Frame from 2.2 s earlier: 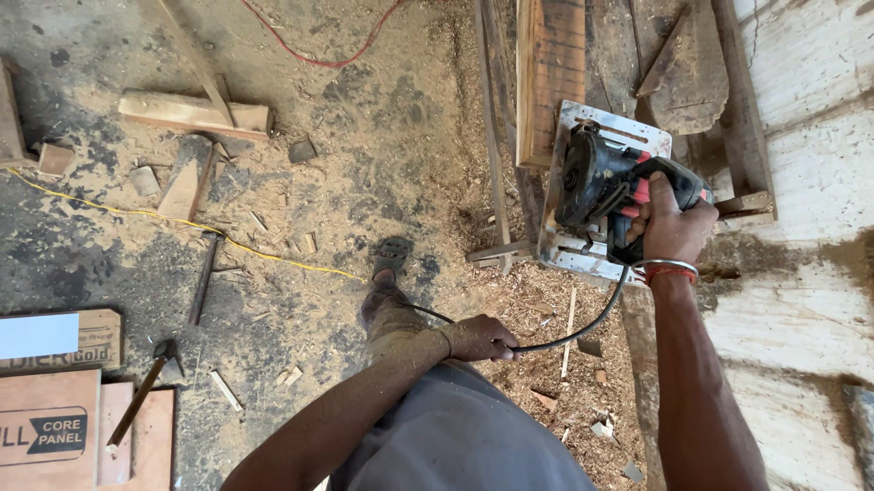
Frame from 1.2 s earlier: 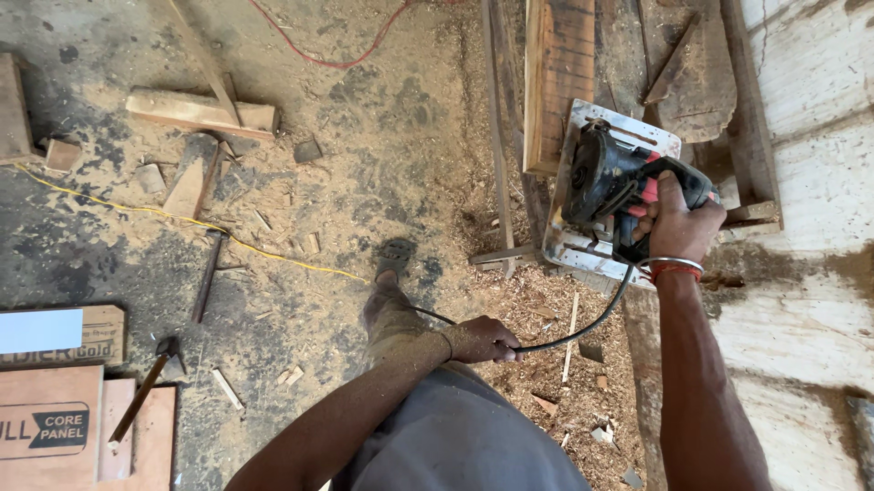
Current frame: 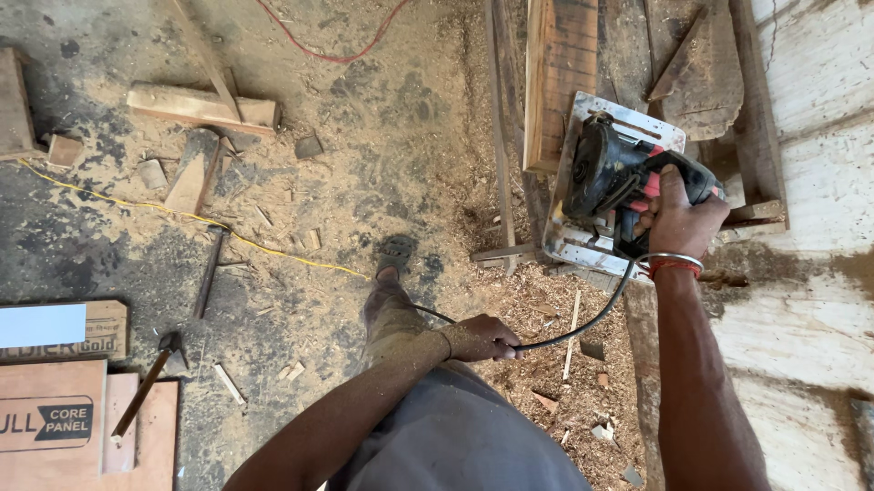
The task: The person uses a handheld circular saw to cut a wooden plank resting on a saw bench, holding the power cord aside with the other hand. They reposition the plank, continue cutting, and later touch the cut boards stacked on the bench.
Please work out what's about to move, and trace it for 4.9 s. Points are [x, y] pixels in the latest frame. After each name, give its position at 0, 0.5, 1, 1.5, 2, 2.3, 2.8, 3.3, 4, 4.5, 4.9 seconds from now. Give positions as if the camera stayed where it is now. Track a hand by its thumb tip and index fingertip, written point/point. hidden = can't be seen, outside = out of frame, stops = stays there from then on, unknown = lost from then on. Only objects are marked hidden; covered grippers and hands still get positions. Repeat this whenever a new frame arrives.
handheld circular saw: [621, 185] [622, 181] [624, 175] [627, 171] [628, 165] [629, 163] [629, 160] [629, 159] [622, 165] stops
black power cord: [568, 336] [570, 330] [571, 327] [572, 323] [571, 317] [571, 314] [571, 311] [569, 309] [549, 312] [543, 306] [539, 306]
left hand: [513, 358]/[517, 358] [514, 354]/[518, 354] [517, 351]/[519, 352] [518, 348]/[522, 348] [520, 343]/[521, 346] [520, 341]/[522, 344] [519, 338]/[522, 343] [519, 335]/[521, 340] [510, 331]/[513, 334] [504, 325]/[507, 327] [503, 324]/[504, 328]
right hand: [670, 165]/[668, 188] [671, 160]/[664, 185] [672, 155]/[667, 174] [672, 149]/[669, 170] [673, 144]/[672, 165] [673, 140]/[670, 163] [673, 136]/[673, 163] [675, 130]/[672, 156] [669, 133]/[657, 147] [663, 133]/[648, 152] [661, 131]/[648, 150]

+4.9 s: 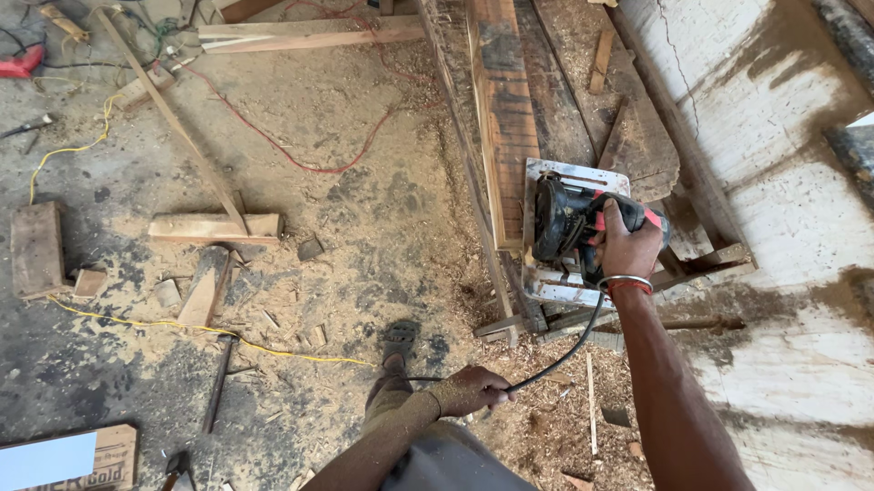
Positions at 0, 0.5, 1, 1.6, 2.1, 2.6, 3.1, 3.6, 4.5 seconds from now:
handheld circular saw: [579, 230] [579, 226] [580, 227] [587, 280] [631, 388] [622, 344] [566, 230] [421, 187] [237, 222]
black power cord: [541, 375] [540, 377] [539, 376] [535, 409] [542, 469] [529, 459] [512, 362] [412, 331] [177, 393]
left hand: [508, 398]/[510, 402] [504, 401]/[507, 404] [504, 399]/[507, 403] [499, 426]/[503, 426] [498, 462]/[495, 458] [476, 436]/[476, 430] [434, 375]/[433, 361] [316, 380]/[309, 371] [90, 363]/[84, 350]
right hand: [609, 201]/[603, 217] [612, 204]/[607, 213] [612, 205]/[606, 215] [615, 249]/[610, 262] [688, 345]/[677, 359] [715, 358]/[699, 361] [673, 226]/[652, 243] [472, 166]/[462, 153] [324, 214]/[328, 226]

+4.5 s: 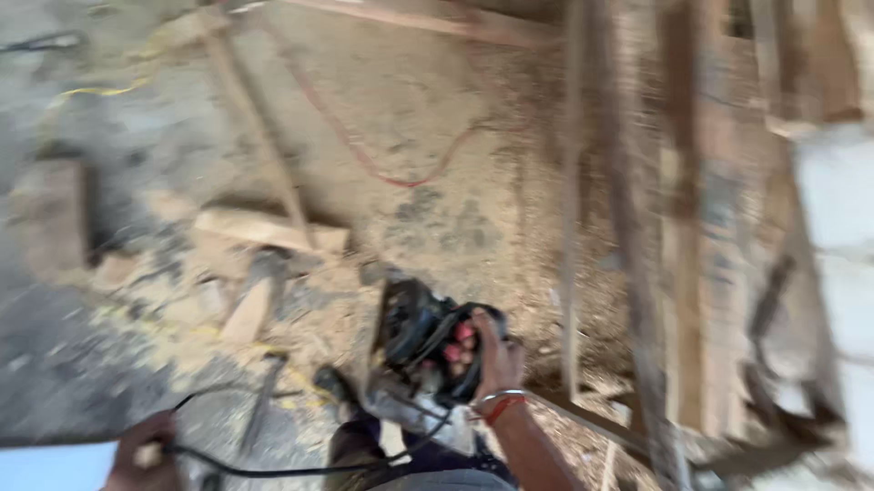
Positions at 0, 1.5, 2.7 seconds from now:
handheld circular saw: [426, 355] [326, 316] [338, 307]
black power cord: [273, 473] [313, 482] [378, 335]
left hand: [173, 428]/[167, 410] [266, 490]/outside [350, 332]/[350, 329]
right hand: [477, 318]/[476, 330] [367, 303]/[354, 307] [475, 370]/[472, 382]

